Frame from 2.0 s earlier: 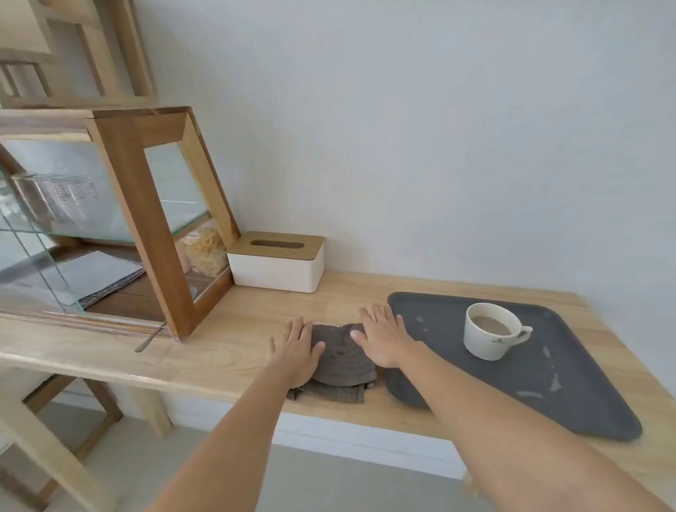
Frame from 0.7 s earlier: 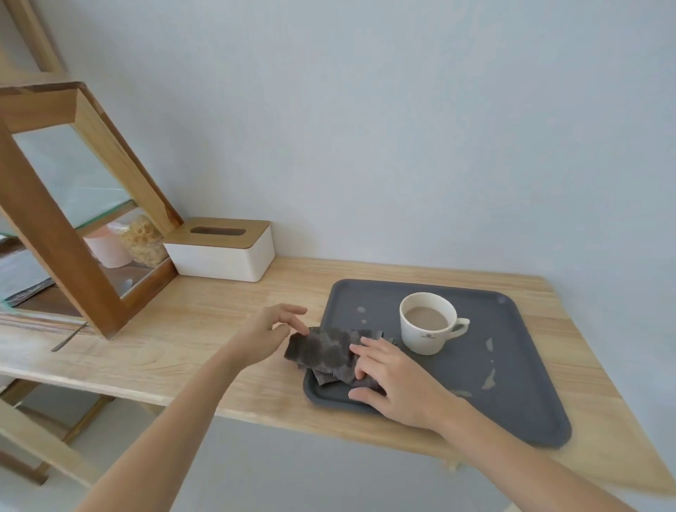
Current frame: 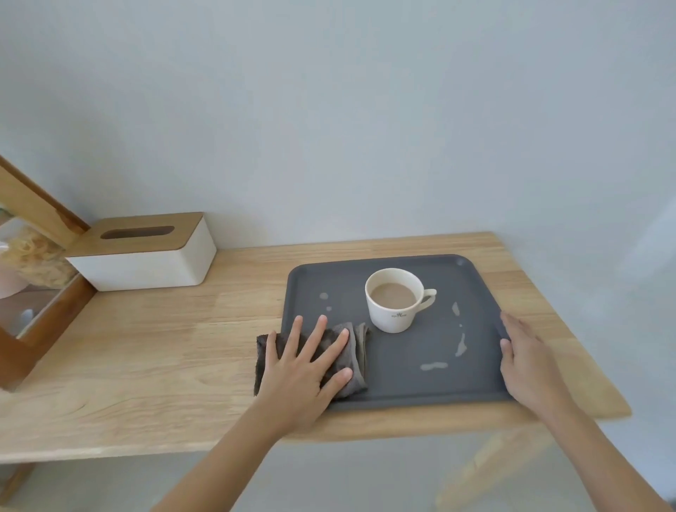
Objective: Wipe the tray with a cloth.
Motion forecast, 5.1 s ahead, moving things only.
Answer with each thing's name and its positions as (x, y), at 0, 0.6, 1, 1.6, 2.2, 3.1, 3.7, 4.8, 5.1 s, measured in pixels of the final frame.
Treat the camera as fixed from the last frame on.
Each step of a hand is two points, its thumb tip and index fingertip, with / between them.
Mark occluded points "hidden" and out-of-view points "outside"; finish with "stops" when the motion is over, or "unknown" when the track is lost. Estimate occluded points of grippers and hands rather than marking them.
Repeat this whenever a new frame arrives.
dark gray cloth: (315, 359) (312, 285) (308, 353) (312, 328) (383, 384) (470, 363) (481, 290) (499, 332) (515, 344)
left hand: (346, 367)/(345, 331) (340, 287)/(330, 264) (337, 362)/(327, 335) (340, 331)/(328, 299) (418, 395)/(408, 350) (354, 345)/(296, 318) (360, 352)/(300, 315) (359, 347)/(299, 317) (374, 338)/(317, 295)
right hand: (508, 343)/(503, 317) (515, 345)/(507, 317) (516, 347)/(508, 316) (516, 346)/(509, 316) (516, 346)/(507, 315) (425, 362)/(445, 341) (447, 280)/(450, 266) (461, 328)/(462, 303) (458, 307)/(457, 280)

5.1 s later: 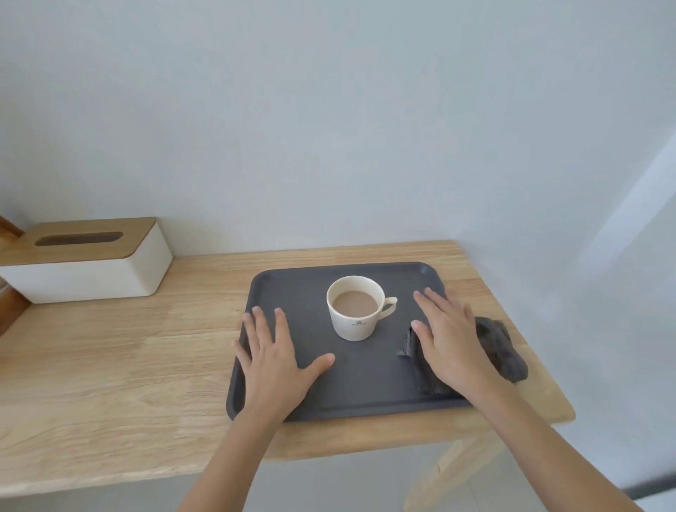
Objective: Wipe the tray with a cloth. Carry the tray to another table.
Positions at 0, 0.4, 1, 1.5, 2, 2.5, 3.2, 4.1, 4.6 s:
dark gray cloth: (470, 354) (470, 354) (470, 354) (462, 356) (372, 322) (383, 307) (357, 313) (365, 351) (147, 296)
white cup of coffee: (355, 307) (346, 305) (277, 281) stops
left hand: (333, 350)/(276, 306) (353, 325)/(330, 293) (278, 299)/(262, 266) (268, 338)/(236, 315) (266, 338)/(240, 316) (265, 338)/(239, 315) (265, 337)/(238, 315) (339, 369)/(347, 367) (85, 301)/(103, 280)
right hand: (417, 316)/(416, 289) (377, 310)/(362, 291) (308, 287)/(287, 277) (418, 311)/(449, 299) (327, 312)/(344, 286) (342, 297)/(371, 262) (317, 312)/(348, 275) (381, 306)/(372, 304) (186, 278)/(176, 268)

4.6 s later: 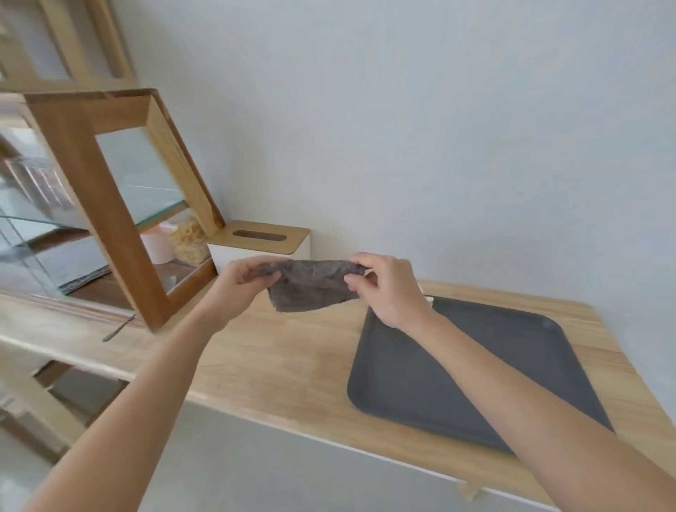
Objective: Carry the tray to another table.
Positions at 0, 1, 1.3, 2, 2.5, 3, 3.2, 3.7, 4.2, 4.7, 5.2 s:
dark gray cloth: (312, 284) (290, 353) (290, 353) (290, 353) (290, 353) (290, 353) (290, 353) hidden hidden hidden hidden
gray plastic tray: (475, 367) (475, 367) (475, 367) (475, 367) (475, 367) (474, 378) (492, 387) outside hidden hidden hidden
white cup of coffee: (396, 300) (395, 299) (401, 300) (470, 339) outside stops
left hand: (279, 277)/(291, 265) (395, 317)/(388, 289) (404, 317)/(396, 287) (477, 363)/(455, 322) (403, 340)/(390, 307) (380, 334)/(376, 320) (400, 332)/(395, 315) (570, 362)/(564, 340) outside unknown
right hand: (350, 276)/(343, 267) (433, 300)/(421, 297) (436, 302)/(426, 301) (511, 346)/(500, 344) (563, 380)/(554, 366) (592, 390)/(590, 366) (629, 413)/(629, 388) outside unknown

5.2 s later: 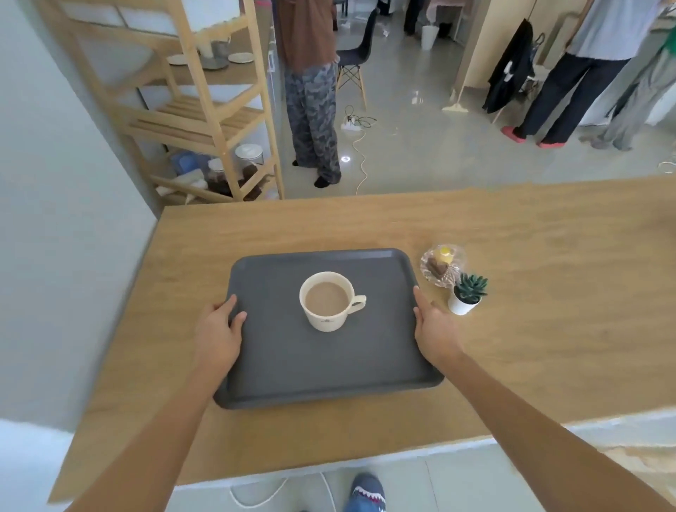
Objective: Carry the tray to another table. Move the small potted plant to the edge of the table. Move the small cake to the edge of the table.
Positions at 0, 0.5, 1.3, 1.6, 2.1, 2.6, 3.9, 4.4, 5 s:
gray plastic tray: (325, 325) (326, 291) stops
white cup of coffee: (326, 301) (326, 301) (326, 301) (330, 270) stops
small succulent in white pot: (466, 293) (466, 293) (466, 293) (466, 293) (466, 293) (467, 292) (175, 210) stops
left hand: (241, 314)/(231, 299) (253, 284)/(244, 273) (317, 296)/(306, 262) (326, 290)/(314, 268) (355, 276)/(330, 245) (463, 283)/(458, 276) (145, 198)/(167, 202) (188, 188)/(182, 198) (444, 238)/(436, 230)
right hand: (419, 308)/(418, 285) (412, 286)/(404, 258) (367, 283)/(360, 270) (364, 272)/(353, 276) (412, 274)/(408, 258) (488, 300)/(475, 287) (184, 206)/(173, 216) (225, 180)/(231, 177) (471, 253)/(467, 245)

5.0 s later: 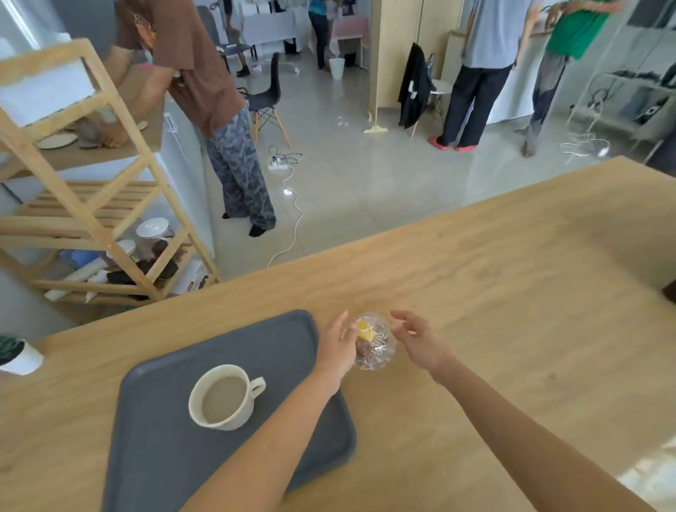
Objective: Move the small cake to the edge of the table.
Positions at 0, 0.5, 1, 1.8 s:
small cake on glass dish: (370, 341) (370, 343) (328, 298) (15, 416)
left hand: (355, 321)/(349, 308) (373, 336)/(360, 314) (321, 286)/(307, 267) outside
right hand: (392, 328)/(388, 315) (384, 340)/(384, 319) (341, 292)/(341, 272) (5, 407)/(10, 386)

